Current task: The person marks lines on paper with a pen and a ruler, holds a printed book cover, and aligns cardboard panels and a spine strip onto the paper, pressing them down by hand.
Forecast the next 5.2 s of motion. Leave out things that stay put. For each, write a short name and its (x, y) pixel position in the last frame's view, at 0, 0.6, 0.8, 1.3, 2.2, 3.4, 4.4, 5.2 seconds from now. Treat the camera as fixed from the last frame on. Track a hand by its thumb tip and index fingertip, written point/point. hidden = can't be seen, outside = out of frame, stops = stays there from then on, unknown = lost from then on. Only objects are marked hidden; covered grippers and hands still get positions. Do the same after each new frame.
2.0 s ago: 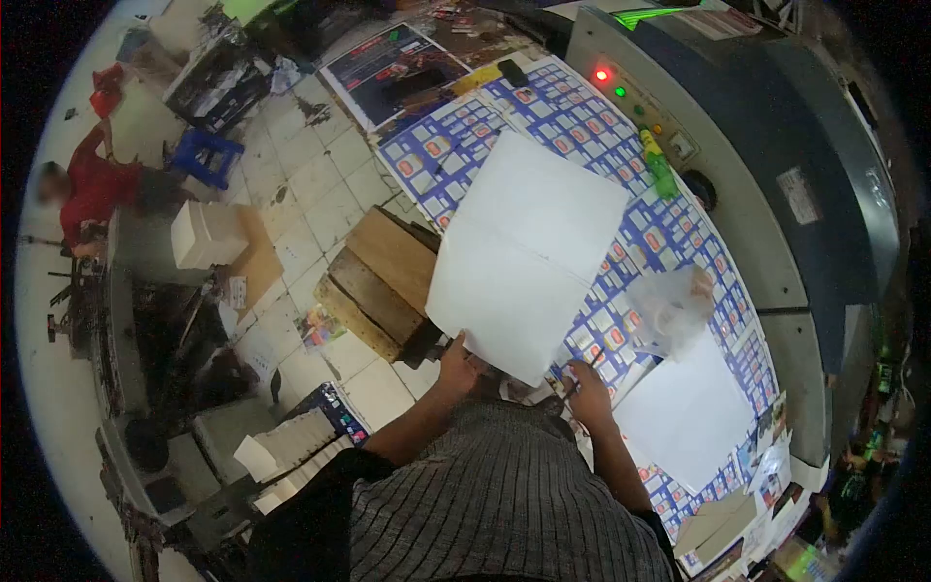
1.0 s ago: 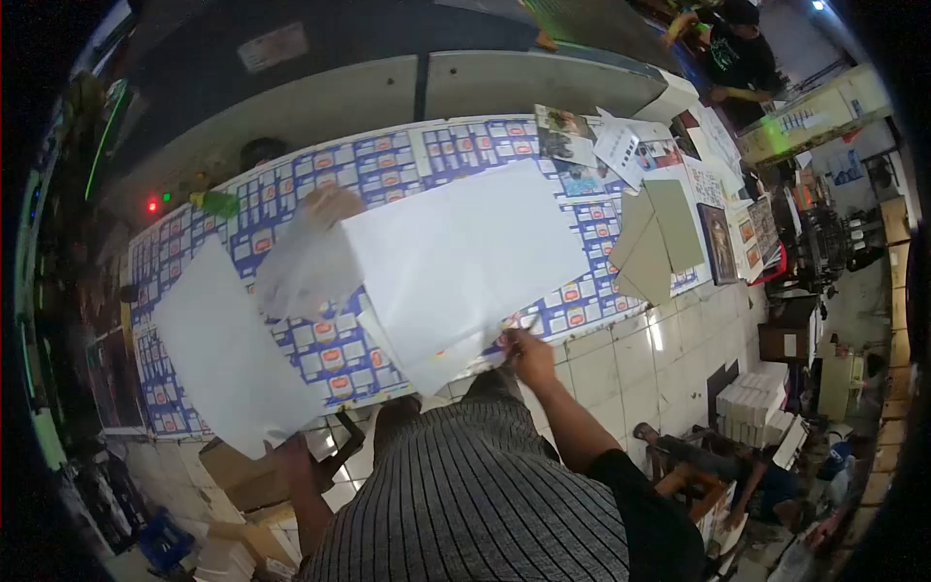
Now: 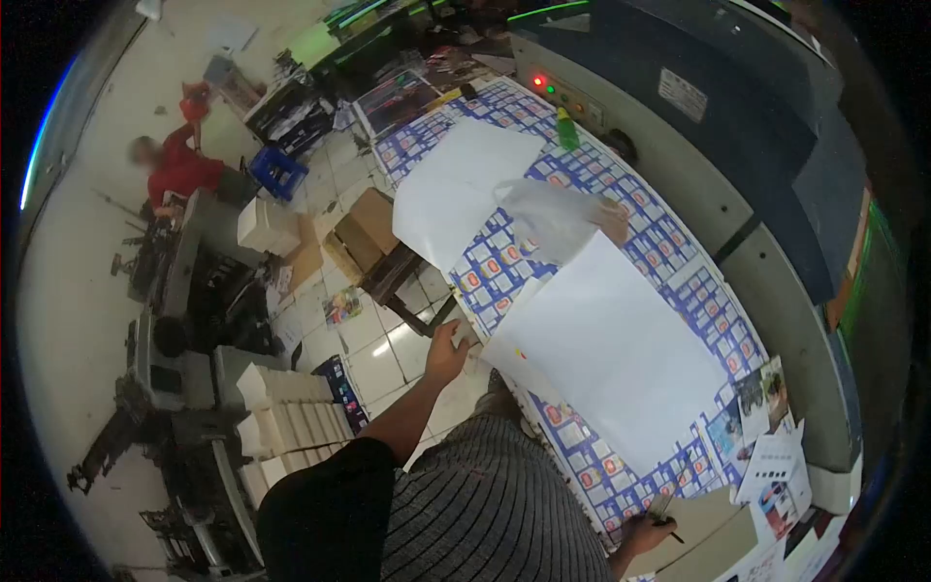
black pen: (666, 530) (641, 535) (630, 537) (652, 540) (702, 544) (713, 443) (691, 441) (691, 439)
white-backed cover sheet with ruled lines: (454, 186) (462, 188) (464, 188) (444, 190) (497, 194) (657, 306) (638, 337) (635, 334)
narrow cardboard spine strip: hidden hidden (692, 505) (698, 511) (733, 515) hidden (709, 403) (709, 401)
left hand: (467, 337)/(457, 318) (430, 242)/(431, 259) (424, 253)/(424, 256) (386, 251)/(385, 245) (386, 228)/(387, 216) (595, 222)/(594, 212) (562, 275)/(563, 265) (561, 275)/(562, 263)
right hand: (656, 514)/(668, 516) (645, 519)/(665, 518) (636, 535)/(652, 530) (655, 535)/(665, 532) (703, 532)/(712, 526) (711, 419)/(716, 422) (668, 422)/(695, 427) (668, 419)/(696, 425)

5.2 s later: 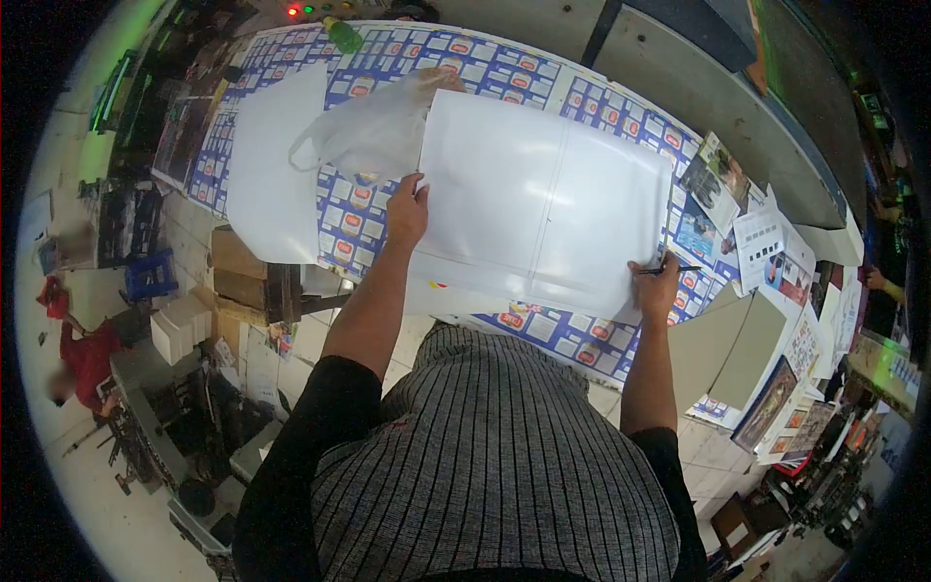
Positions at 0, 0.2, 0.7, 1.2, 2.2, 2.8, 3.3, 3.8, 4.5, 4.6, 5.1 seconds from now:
black pen: (669, 269) (677, 279) (694, 304) (610, 300) (607, 297) (591, 284) (614, 227) (597, 212) stops
white-backed cover sheet with ruled lines: (544, 204) (548, 193) (218, 149) (270, 158) (274, 197) stops
white-backed printed book cover sheet: (541, 217) (541, 217) (541, 217) (541, 217) (553, 245) (546, 233) stops
narrow cardboard spine strip: (666, 221) (655, 226) (625, 238) (593, 252) (572, 247) (565, 241) (570, 263) (561, 250) stops
left hand: (427, 185)/(420, 172) (448, 193)/(447, 172) (205, 248)/(211, 249) (255, 231)/(251, 236) (535, 279)/(540, 254) (539, 276)/(540, 260) (559, 292)/(559, 272) (538, 316)/(547, 265) stops
right hand: (632, 261)/(665, 251) (644, 267)/(665, 256) (678, 282)/(685, 285) (580, 292)/(613, 275) (586, 296)/(602, 275) (573, 285)/(583, 268) (595, 219)/(605, 192) (577, 214)/(582, 185) stops

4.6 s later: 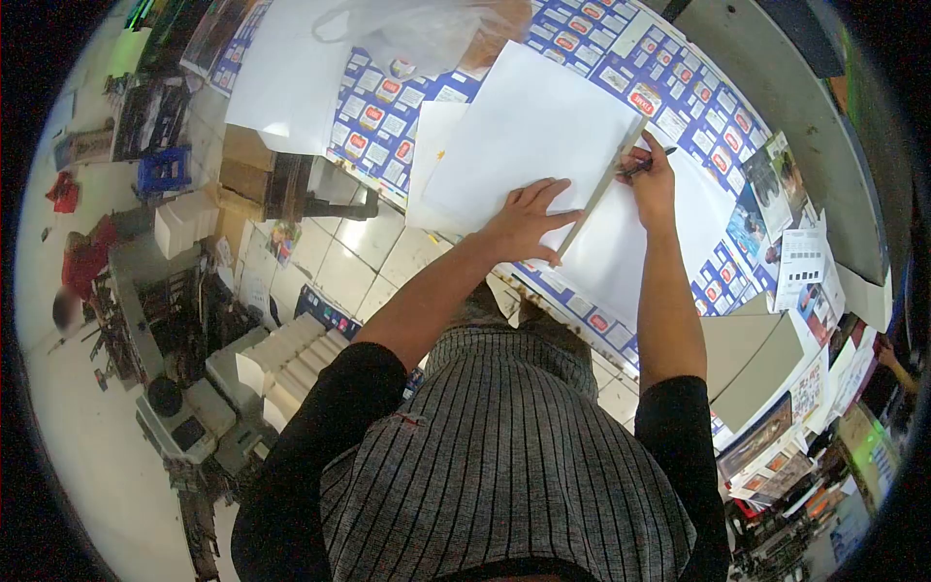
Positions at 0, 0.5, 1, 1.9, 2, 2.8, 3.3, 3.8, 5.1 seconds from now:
black pen: (646, 162) (651, 160) (648, 159) (667, 124) (660, 122) (664, 137) stops
left hand: (552, 259)/(581, 211) (554, 262)/(583, 210) (553, 262)/(581, 208) (572, 243)/(577, 192) (584, 233)/(579, 204) (554, 260)/(584, 205) stops
right hand: (625, 156)/(638, 128) (626, 151)/(638, 128) (627, 154)/(635, 134) (645, 121)/(651, 97) (644, 119)/(652, 98) (642, 126)/(647, 112) (643, 128)/(646, 112) (640, 126)/(646, 114) (635, 127)/(647, 110)

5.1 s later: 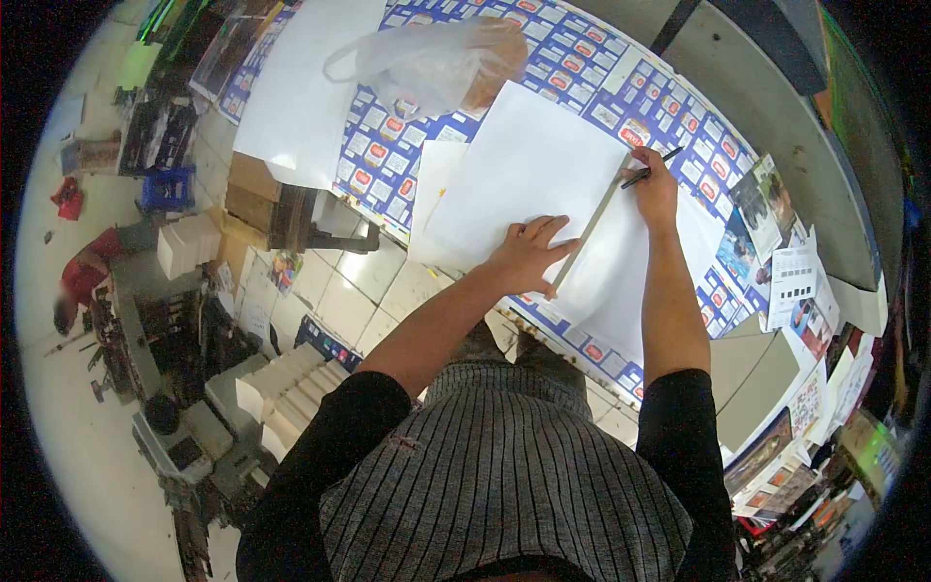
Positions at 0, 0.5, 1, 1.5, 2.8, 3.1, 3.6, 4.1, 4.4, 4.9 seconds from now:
black pen: (650, 167) (646, 174) (649, 439) hidden hidden hidden (741, 436) (763, 449) (765, 444) (779, 465)
narrow cardboard spine strip: (591, 224) (596, 225) (607, 235) stops
stack of grey cardboard panels: (735, 364) (735, 364) (711, 395) (705, 430) (731, 391) (738, 391) (789, 426) (783, 462) (786, 456) (786, 467)
grey cardboard panel: (755, 396) (755, 396) (755, 396) (755, 396) (789, 424) (752, 385) hidden hidden hidden hidden
left hand: (549, 293)/(577, 240) (553, 291)/(585, 236) (558, 296)/(585, 237) (652, 366)/(657, 326) (690, 335)/(679, 339) (715, 346)/(704, 343) (748, 367)/(749, 345) (752, 397)/(765, 366) (759, 390)/(760, 372) (753, 397)/(750, 378)
right hand: (625, 163)/(636, 145) (637, 175)/(646, 158) (643, 417)/(667, 424) (672, 460)/(674, 454) (765, 457)/(783, 448) (745, 456)/(752, 443) (734, 422)/(753, 415) (761, 439)/(779, 428) (764, 439)/(770, 433) (777, 450)/(783, 441)

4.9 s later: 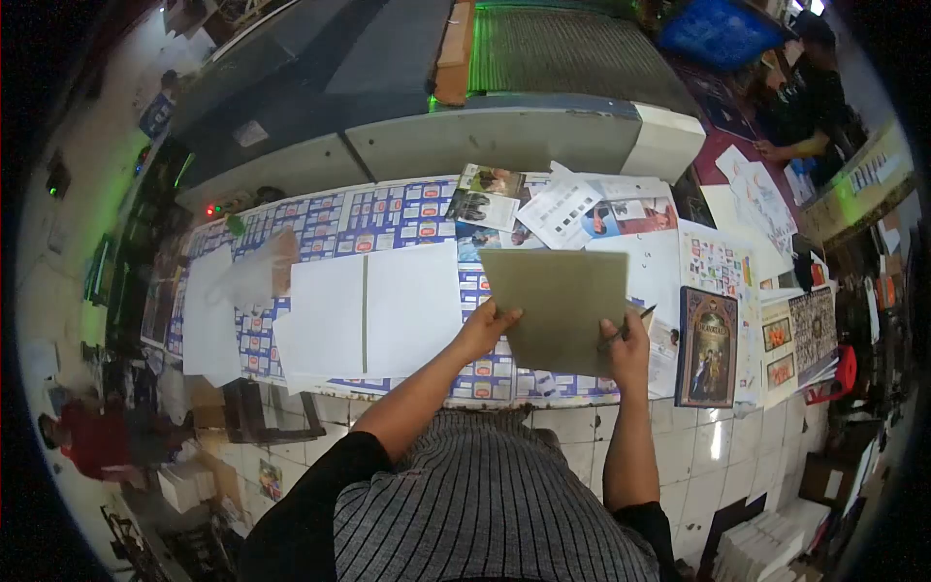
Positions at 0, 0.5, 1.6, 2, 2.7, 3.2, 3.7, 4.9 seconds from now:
black pen: (634, 323) hidden (617, 413) (632, 383) (649, 345) (613, 361) hidden (481, 330)
stack of grey cardboard panels: (560, 310) (512, 309) (536, 356) (520, 356) (430, 324) (527, 317) (582, 331) (410, 315)
left hand: (520, 308)/(518, 301) (496, 294)/(496, 283) (481, 282)/(489, 268) (467, 309)/(481, 314) (409, 285)/(418, 285) (509, 337)/(512, 336) (523, 340)/(509, 325) (358, 362)/(358, 313)
right hand: (604, 316)/(607, 304) (560, 329)/(557, 314) (619, 384)/(635, 370) (615, 397)/(618, 388) (639, 331)/(654, 322) (598, 350)/(609, 344) (650, 353)/(651, 350) (463, 330)/(476, 315)

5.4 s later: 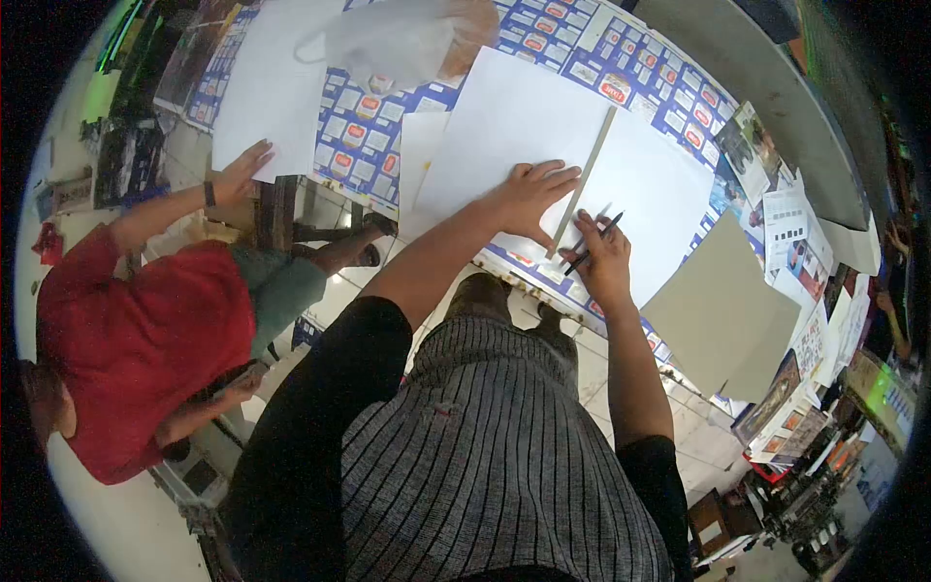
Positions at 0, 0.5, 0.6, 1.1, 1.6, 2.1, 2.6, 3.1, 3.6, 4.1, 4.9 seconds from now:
black pen: (594, 243) (588, 246) (587, 245) (586, 246) (585, 245) (612, 152) (611, 146) (610, 149) (618, 148) (725, 224) (749, 250)
white-backed printed book cover sheet: (567, 175) (567, 175) (567, 175) (567, 175) (567, 175) (567, 175) (567, 175) (567, 175) (567, 175) (570, 182) (565, 233)
narrow cardboard spine strip: (582, 182) (583, 184) (582, 183) (580, 183) (579, 180) (578, 177) (578, 176) (577, 179) (580, 179) (698, 199) hidden
left hand: (546, 245)/(574, 179) (545, 244)/(574, 185) (546, 245)/(575, 184) (546, 244)/(575, 183) (545, 244)/(575, 183) (545, 246)/(577, 181) (546, 245)/(576, 180) (545, 245)/(576, 182) (546, 243)/(573, 180) (541, 279)/(562, 209) (482, 302)/(488, 257)
right hand: (569, 248)/(581, 218) (563, 251)/(573, 220) (563, 251)/(572, 219) (560, 251)/(571, 217) (560, 251)/(570, 216) (601, 153)/(601, 128) (597, 149)/(604, 117) (589, 154)/(601, 126) (592, 155)/(605, 126) (706, 225)/(718, 209) (740, 242)/(741, 240)

